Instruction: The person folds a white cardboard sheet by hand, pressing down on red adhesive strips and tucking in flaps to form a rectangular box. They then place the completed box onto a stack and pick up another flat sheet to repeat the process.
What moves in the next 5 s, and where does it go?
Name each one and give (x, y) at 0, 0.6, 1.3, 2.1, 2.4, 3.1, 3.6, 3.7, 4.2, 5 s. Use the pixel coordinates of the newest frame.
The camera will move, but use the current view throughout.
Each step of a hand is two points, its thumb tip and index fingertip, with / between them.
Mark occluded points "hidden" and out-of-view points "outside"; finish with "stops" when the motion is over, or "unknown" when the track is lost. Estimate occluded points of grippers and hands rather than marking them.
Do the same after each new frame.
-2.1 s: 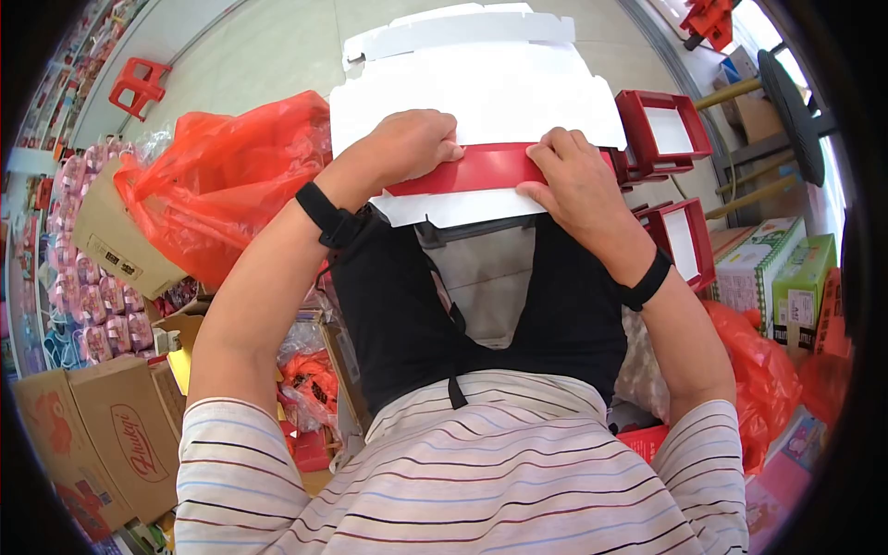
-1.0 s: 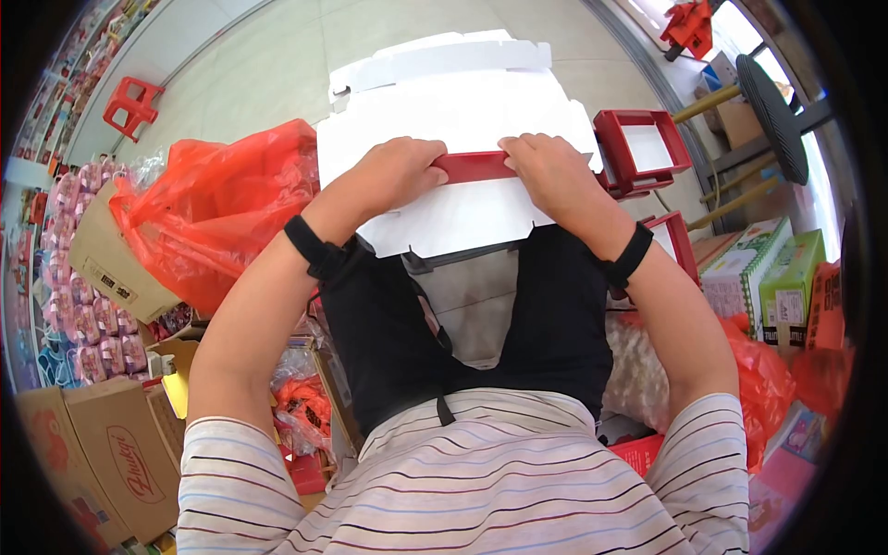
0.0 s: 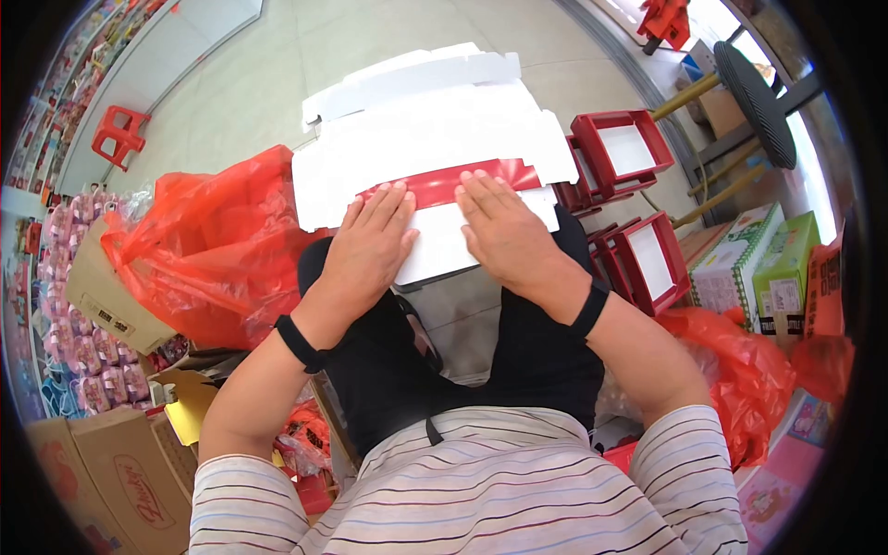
red and white cardboard box blank: (433, 146) (442, 151) (443, 139) (424, 210) (405, 212) (402, 136) (401, 127) (404, 133) (408, 145) (408, 150)
left hand: (411, 234)/(410, 196) (391, 241)/(382, 202) (378, 171)/(396, 169) (410, 233)/(389, 227) (352, 259)/(344, 240) (382, 183)/(373, 205) (377, 162)/(375, 179) (380, 167)/(378, 188) (391, 194)/(365, 207) (390, 198)/(372, 201)
right hand: (467, 229)/(463, 191) (492, 223)/(497, 183) (581, 192)/(571, 143) (496, 292)/(463, 246) (496, 276)/(464, 242) (439, 180)/(457, 183) (440, 153)/(450, 166) (443, 154)/(455, 173) (447, 178)/(471, 177) (447, 179)/(473, 176)

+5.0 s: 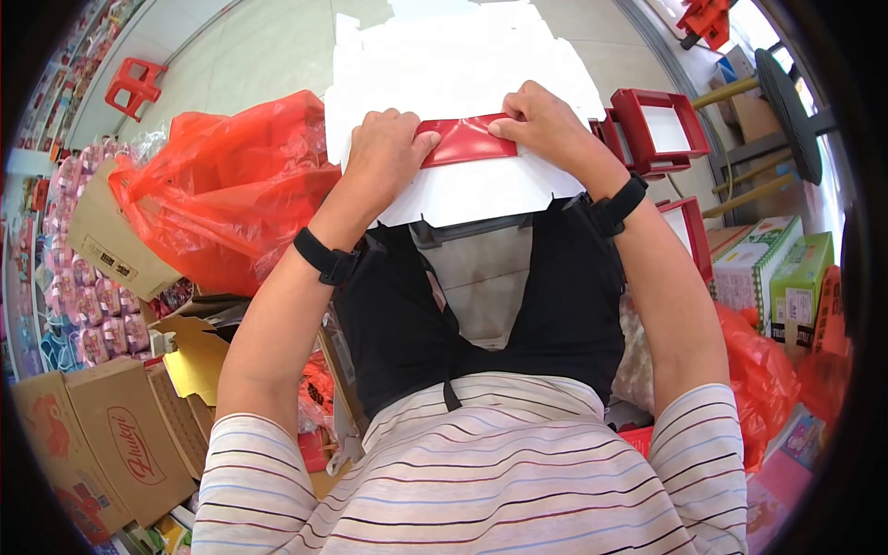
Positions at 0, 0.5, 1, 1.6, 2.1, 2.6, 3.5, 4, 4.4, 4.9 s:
red and white cardboard box blank: (455, 90) (458, 90) (458, 90) (453, 82) (449, 73) (455, 81) (473, 84) (462, 79) (455, 75) (446, 81)
left hand: (431, 137)/(410, 139) (432, 135)/(405, 141) (433, 139)/(406, 140) (441, 164)/(433, 131) (429, 142)/(429, 130) (433, 145)/(424, 134) (447, 178)/(447, 137) (455, 194)/(449, 146) (429, 165)/(409, 126) (419, 157)/(404, 137)
right hand: (493, 124)/(519, 126) (491, 124)/(518, 124) (492, 126)/(518, 123) (492, 135)/(502, 113) (500, 135)/(504, 126) (505, 138)/(512, 123) (481, 179)/(482, 141) (507, 180)/(504, 136) (519, 158)/(516, 124) (530, 161)/(531, 129)

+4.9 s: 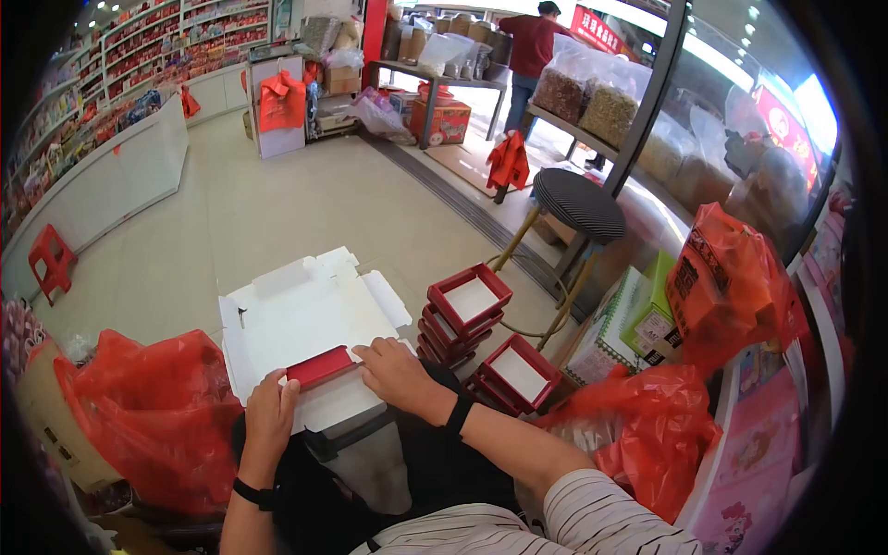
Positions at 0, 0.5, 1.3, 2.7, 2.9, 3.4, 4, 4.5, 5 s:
red and white cardboard box blank: (298, 333) (303, 338) (313, 346) (313, 355) (314, 358) (312, 364) (313, 376) (316, 364) (312, 360)
left hand: (293, 385)/(281, 373) (299, 400)/(278, 366) (308, 435)/(318, 423) (292, 410)/(275, 377) (294, 407)/(283, 379) (296, 398)/(289, 390) (298, 403)/(294, 398) (290, 429)/(292, 386) (299, 438)/(297, 397)
right hand: (362, 371)/(357, 351) (370, 380)/(360, 363) (369, 353)/(355, 349) (362, 368)/(384, 348) (360, 371)/(383, 354) (350, 368)/(349, 344) (361, 384)/(351, 373) (379, 396)/(355, 375) (366, 392)/(363, 379)

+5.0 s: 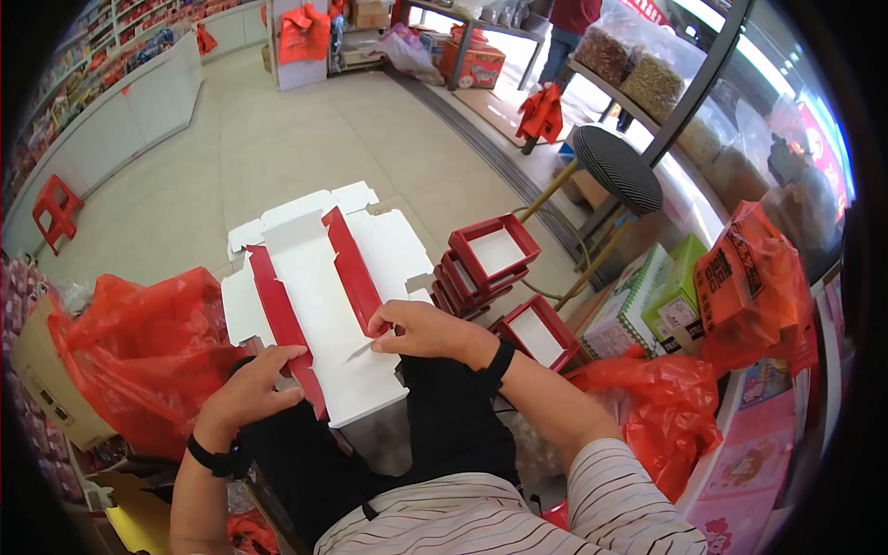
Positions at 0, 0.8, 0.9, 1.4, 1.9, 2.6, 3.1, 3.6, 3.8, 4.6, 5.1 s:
red and white cardboard box blank: (319, 308) (323, 297) (325, 296) (332, 294) (332, 285) (330, 279) (327, 297) (330, 286) (335, 281) (341, 272) (342, 271)
left hand: (299, 397)/(299, 349) (311, 340)/(302, 342) (316, 339)/(307, 339) (314, 338)/(306, 328) (330, 338)/(332, 330) (330, 334)/(331, 320) (302, 399)/(297, 368) (301, 369)/(307, 346) (297, 353)/(311, 323) (320, 348)/(343, 325) (322, 336)/(334, 322)
right hand: (377, 349)/(374, 332) (368, 314)/(373, 319) (365, 314)/(374, 316) (370, 327)/(374, 324) (363, 327)/(373, 323) (365, 331)/(375, 325) (368, 326)/(374, 323) (369, 327)/(376, 325) (367, 331)/(376, 329) (393, 338)/(382, 326) (378, 328)/(380, 321)

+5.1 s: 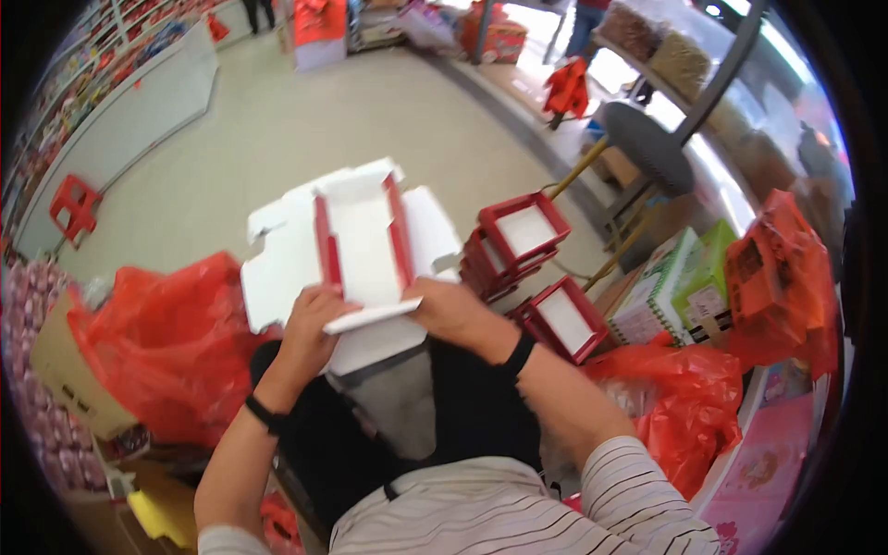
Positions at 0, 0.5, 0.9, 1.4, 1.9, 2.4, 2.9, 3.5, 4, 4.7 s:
red and white cardboard box blank: (365, 253) (360, 248) (359, 248) (359, 250) (358, 249) (358, 247) (354, 250) (353, 264) (359, 301) (347, 280)
left hand: (345, 321)/(357, 307) (349, 304)/(334, 261) (356, 323)/(352, 303) (354, 325)/(348, 314) (353, 327)/(349, 315) (357, 327)/(351, 316) (363, 326)/(354, 310) (345, 318)/(350, 310) (309, 337)/(324, 307) (327, 306)/(324, 303)
right hand: (403, 311)/(405, 304) (387, 296)/(403, 256) (395, 315)/(399, 289) (398, 317)/(404, 298) (396, 316)/(404, 301) (400, 314)/(406, 302) (398, 315)/(408, 303) (376, 369)/(356, 344) (433, 302)/(407, 271) (386, 304)/(393, 298)

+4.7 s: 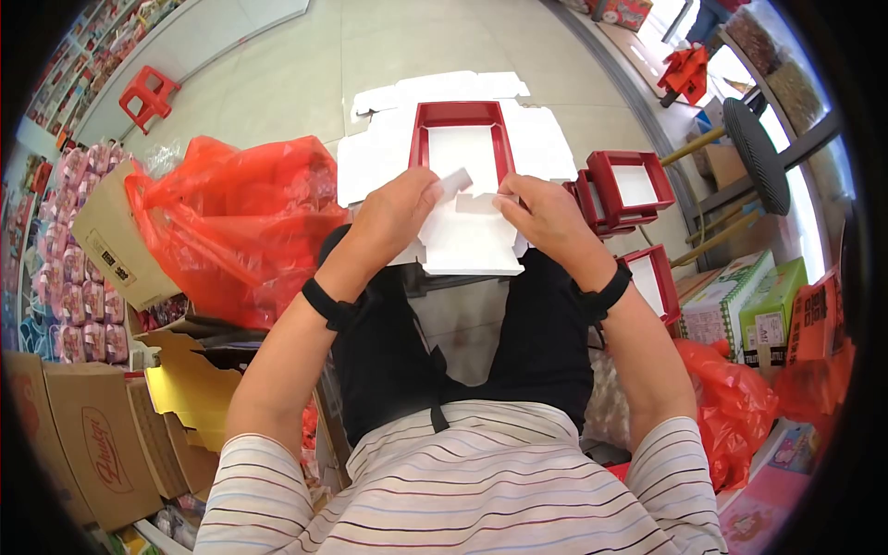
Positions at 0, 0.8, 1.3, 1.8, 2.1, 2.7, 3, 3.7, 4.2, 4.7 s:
red and white cardboard box blank: (465, 169) (462, 173) (462, 172) (462, 171) (469, 167) (470, 166) (477, 171) (481, 178) (483, 172) (482, 168)
left hand: (435, 191)/(431, 188) (450, 199)/(447, 195) (451, 205)/(453, 197) (452, 207)/(450, 202) (444, 203)/(448, 183) (405, 239)/(422, 215) (424, 243)/(440, 222) (438, 234)/(480, 214) (438, 232)/(477, 209) (451, 224)/(470, 206)
right hand: (501, 203)/(507, 201) (497, 199)/(504, 201) (498, 202)/(502, 200) (508, 212)/(500, 200) (499, 207)/(503, 204) (500, 205)/(505, 206) (515, 211)/(519, 215) (522, 230)/(518, 219) (520, 239)/(515, 219) (510, 216)/(517, 210)

